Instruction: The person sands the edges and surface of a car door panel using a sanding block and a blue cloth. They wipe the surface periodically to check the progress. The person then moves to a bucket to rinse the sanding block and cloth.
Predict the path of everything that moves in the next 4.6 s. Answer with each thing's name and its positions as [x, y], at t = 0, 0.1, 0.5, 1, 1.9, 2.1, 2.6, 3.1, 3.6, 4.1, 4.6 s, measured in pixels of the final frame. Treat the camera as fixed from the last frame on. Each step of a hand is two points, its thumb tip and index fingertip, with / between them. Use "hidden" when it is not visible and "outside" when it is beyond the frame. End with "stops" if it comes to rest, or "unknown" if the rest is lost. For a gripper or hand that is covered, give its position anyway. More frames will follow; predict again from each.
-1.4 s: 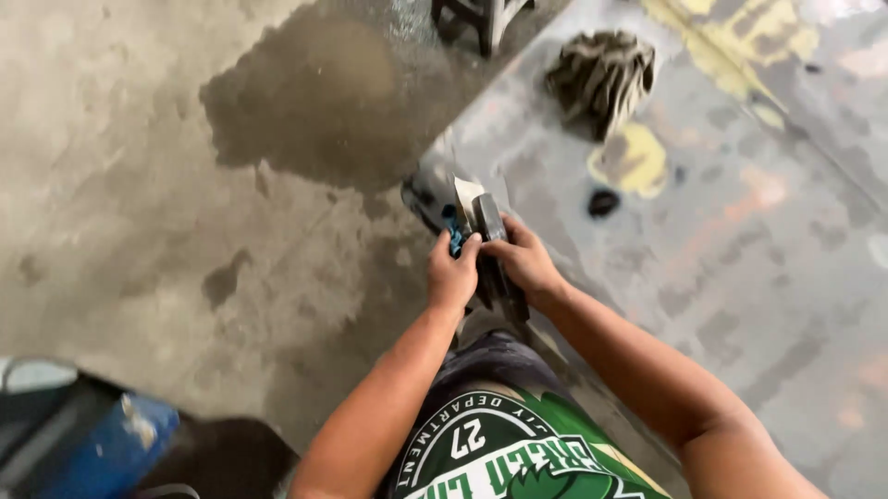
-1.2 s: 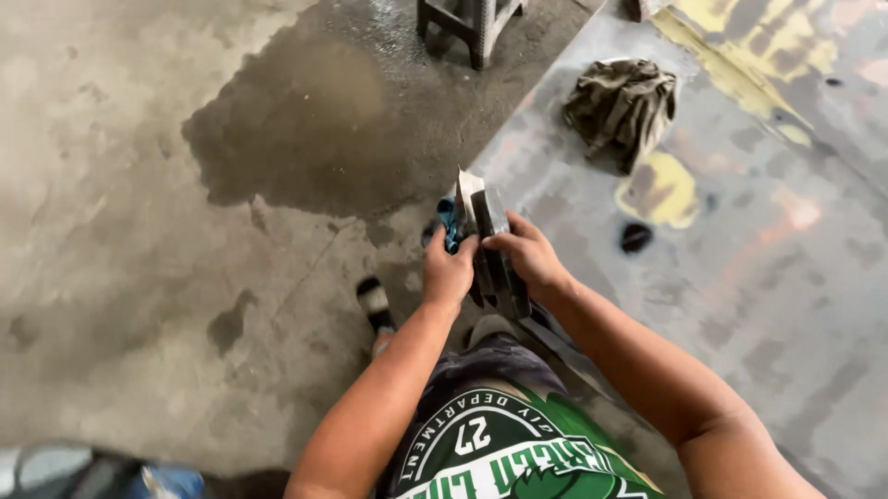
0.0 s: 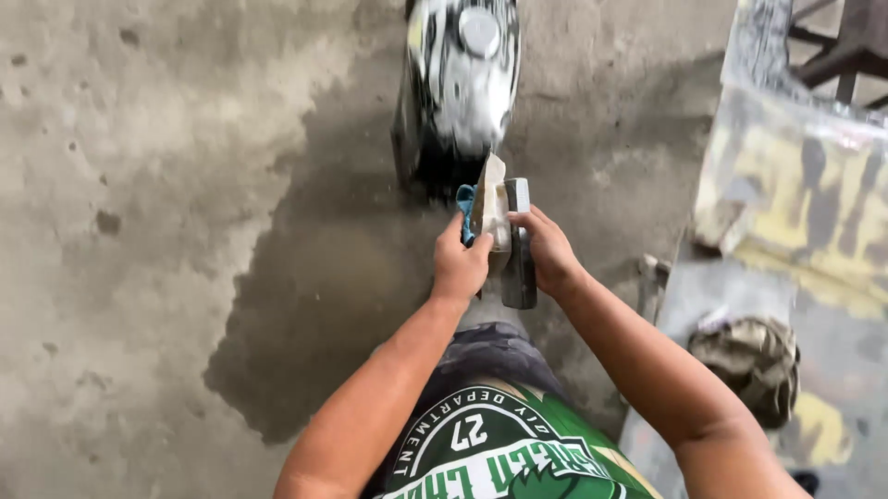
grey rectangular sanding block: [519, 244] [513, 197] [450, 43] outside outside outside outside outside outside outside outside
blue cloth: [466, 212] [457, 164] [395, 17] outside outside hidden hidden hidden hidden hidden hidden
folded sandpaper sheets: [491, 208] [485, 159] [424, 17] outside outside outside hidden hidden hidden outside outside
left hand: [486, 227]/[483, 212] [475, 188]/[475, 166] [410, 36]/[418, 23] outside outside outside outside outside outside outside outside
right hand: [514, 212]/[504, 204] [497, 169]/[493, 157] [427, 28]/[444, 22] outside outside outside outside outside outside outside outside

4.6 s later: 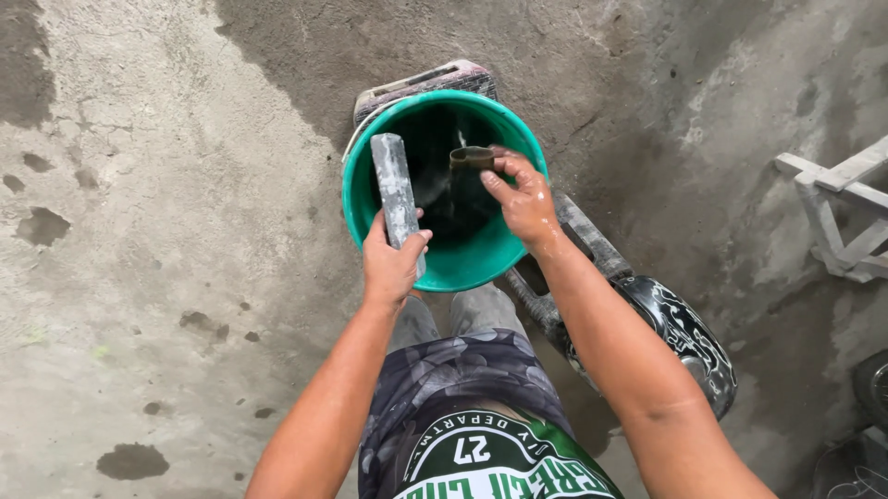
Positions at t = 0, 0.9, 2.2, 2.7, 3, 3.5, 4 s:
grey rectangular sanding block: [398, 204] [380, 231] [399, 219] [422, 224] [387, 235] stops
folded sandpaper sheets: [473, 158] [443, 164] [465, 219] [482, 242] [485, 207] hidden hidden
left hand: [427, 236]/[412, 206] [409, 256]/[385, 228] [430, 248]/[418, 217] [451, 259]/[444, 224] [423, 270]/[409, 236] [404, 257]/[397, 226] [403, 260]/[399, 224]
right hand: [484, 178]/[482, 164] [440, 192]/[439, 160] [488, 199]/[479, 178] [501, 246]/[499, 197] [502, 227]/[499, 188] [412, 195]/[412, 179] [412, 202]/[415, 190]

